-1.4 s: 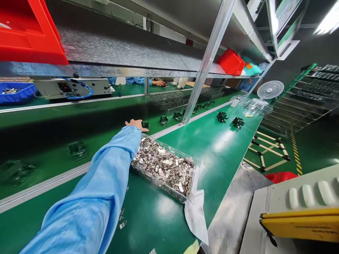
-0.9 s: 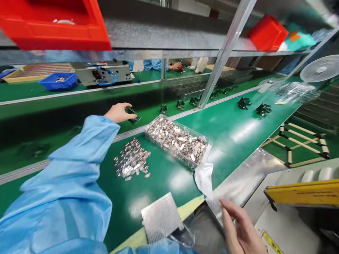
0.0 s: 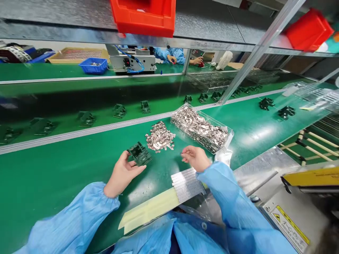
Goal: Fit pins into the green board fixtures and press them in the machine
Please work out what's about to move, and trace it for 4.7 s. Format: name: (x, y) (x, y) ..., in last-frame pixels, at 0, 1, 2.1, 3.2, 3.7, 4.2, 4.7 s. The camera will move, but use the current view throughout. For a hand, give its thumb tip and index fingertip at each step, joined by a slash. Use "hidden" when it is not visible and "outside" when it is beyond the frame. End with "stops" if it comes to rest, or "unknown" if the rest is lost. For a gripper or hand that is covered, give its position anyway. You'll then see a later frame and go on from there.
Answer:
green plastic board fixture: (140, 154) (192, 176) (194, 186) (196, 175) (193, 178) (196, 180) (198, 185)
left hand: (147, 166)/(137, 157) (196, 188)/(187, 169) (195, 189)/(192, 179) (197, 181)/(194, 168) (191, 182)/(191, 170) (193, 183)/(193, 171) (192, 188)/(195, 176)
right hand: (180, 156)/(181, 157) (204, 195)/(202, 191) (200, 189)/(199, 189) (205, 198)/(199, 200) (196, 196)/(190, 204) (209, 198)/(203, 194) (197, 185)/(199, 191)

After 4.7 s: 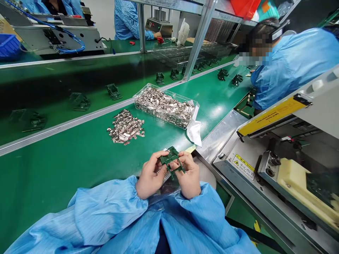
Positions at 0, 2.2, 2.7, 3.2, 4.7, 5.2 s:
green plastic board fixture: (321, 188) (227, 154) (150, 73) (156, 78) stops
green plastic board fixture: (113, 92) (113, 92) (113, 92) (119, 68) (173, 163) (172, 167)
left hand: (167, 165)/(168, 154) (214, 145)/(224, 128) (153, 82)/(145, 72) (121, 86)/(117, 84) (174, 171)/(169, 157) (170, 169)/(169, 160)

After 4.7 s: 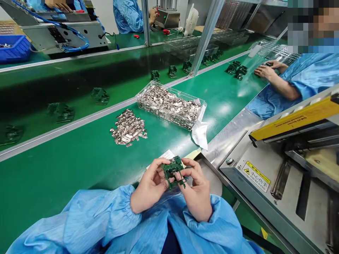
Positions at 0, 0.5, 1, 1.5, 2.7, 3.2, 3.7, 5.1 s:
green plastic board fixture: (174, 171) (172, 176) (172, 177) (172, 177) (170, 159) (172, 157) (172, 156) (172, 154)
left hand: (175, 180)/(170, 165) (171, 177)/(170, 167) (171, 178)/(171, 168) (171, 181)/(172, 169) (176, 166)/(169, 155) (179, 164)/(171, 151) (178, 163)/(171, 150) (175, 162)/(168, 150)
right hand: (177, 173)/(177, 176) (176, 174)/(178, 178) (179, 177)/(180, 180) (178, 178)/(180, 180) (180, 172)/(177, 176) (181, 178)/(176, 181) (179, 180)/(176, 184) (177, 183)/(177, 190)

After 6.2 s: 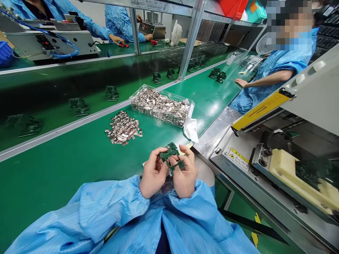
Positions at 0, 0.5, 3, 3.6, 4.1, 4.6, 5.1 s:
green plastic board fixture: (172, 157) (213, 184) hidden hidden hidden hidden hidden
green plastic board fixture: (112, 93) (112, 93) (119, 84) (79, 164) (91, 157) (164, 162) (166, 166)
left hand: (168, 161)/(167, 150) (181, 172)/(183, 159) (127, 95)/(122, 84) (90, 163)/(68, 152) (101, 159)/(85, 152) (170, 168)/(162, 153) (169, 171)/(164, 157)
right hand: (172, 158)/(171, 158) (184, 179)/(194, 154) (187, 131)/(185, 128) (139, 130)/(141, 130) (154, 134)/(153, 135) (172, 163)/(170, 164) (170, 164)/(169, 168)

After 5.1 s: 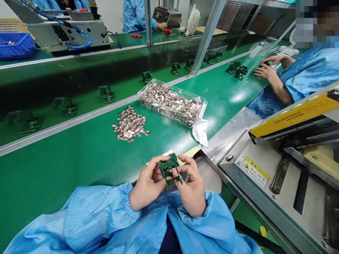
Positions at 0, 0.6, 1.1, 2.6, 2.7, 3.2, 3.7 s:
green plastic board fixture: (170, 169) (168, 170) (166, 165) (168, 159) (166, 159) (166, 161) (172, 169)
left hand: (172, 177)/(169, 161) (168, 171)/(167, 162) (170, 167)/(164, 157) (170, 163)/(166, 152) (171, 162)/(165, 152) (170, 165)/(164, 154) (170, 172)/(168, 159)
right hand: (174, 170)/(173, 173) (174, 170)/(175, 171) (187, 173)/(184, 174) (180, 182)/(179, 171) (182, 183)/(180, 174) (184, 179)/(183, 176) (179, 172)/(175, 171)

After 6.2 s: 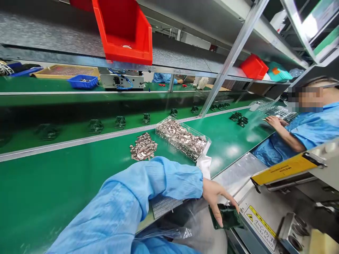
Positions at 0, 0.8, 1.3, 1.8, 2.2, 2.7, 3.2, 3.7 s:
green plastic board fixture: (226, 217) (161, 113) stops
green plastic board fixture: (147, 119) (149, 120) (114, 162) (107, 171) (158, 165) (166, 178) (166, 184) (164, 187)
left hand: (222, 217)/(236, 206) (154, 118)/(152, 112) (122, 159)/(116, 150) (110, 176)/(105, 160) (163, 173)/(153, 160) (167, 187)/(163, 171) (164, 186)/(164, 176) (165, 186)/(164, 178)

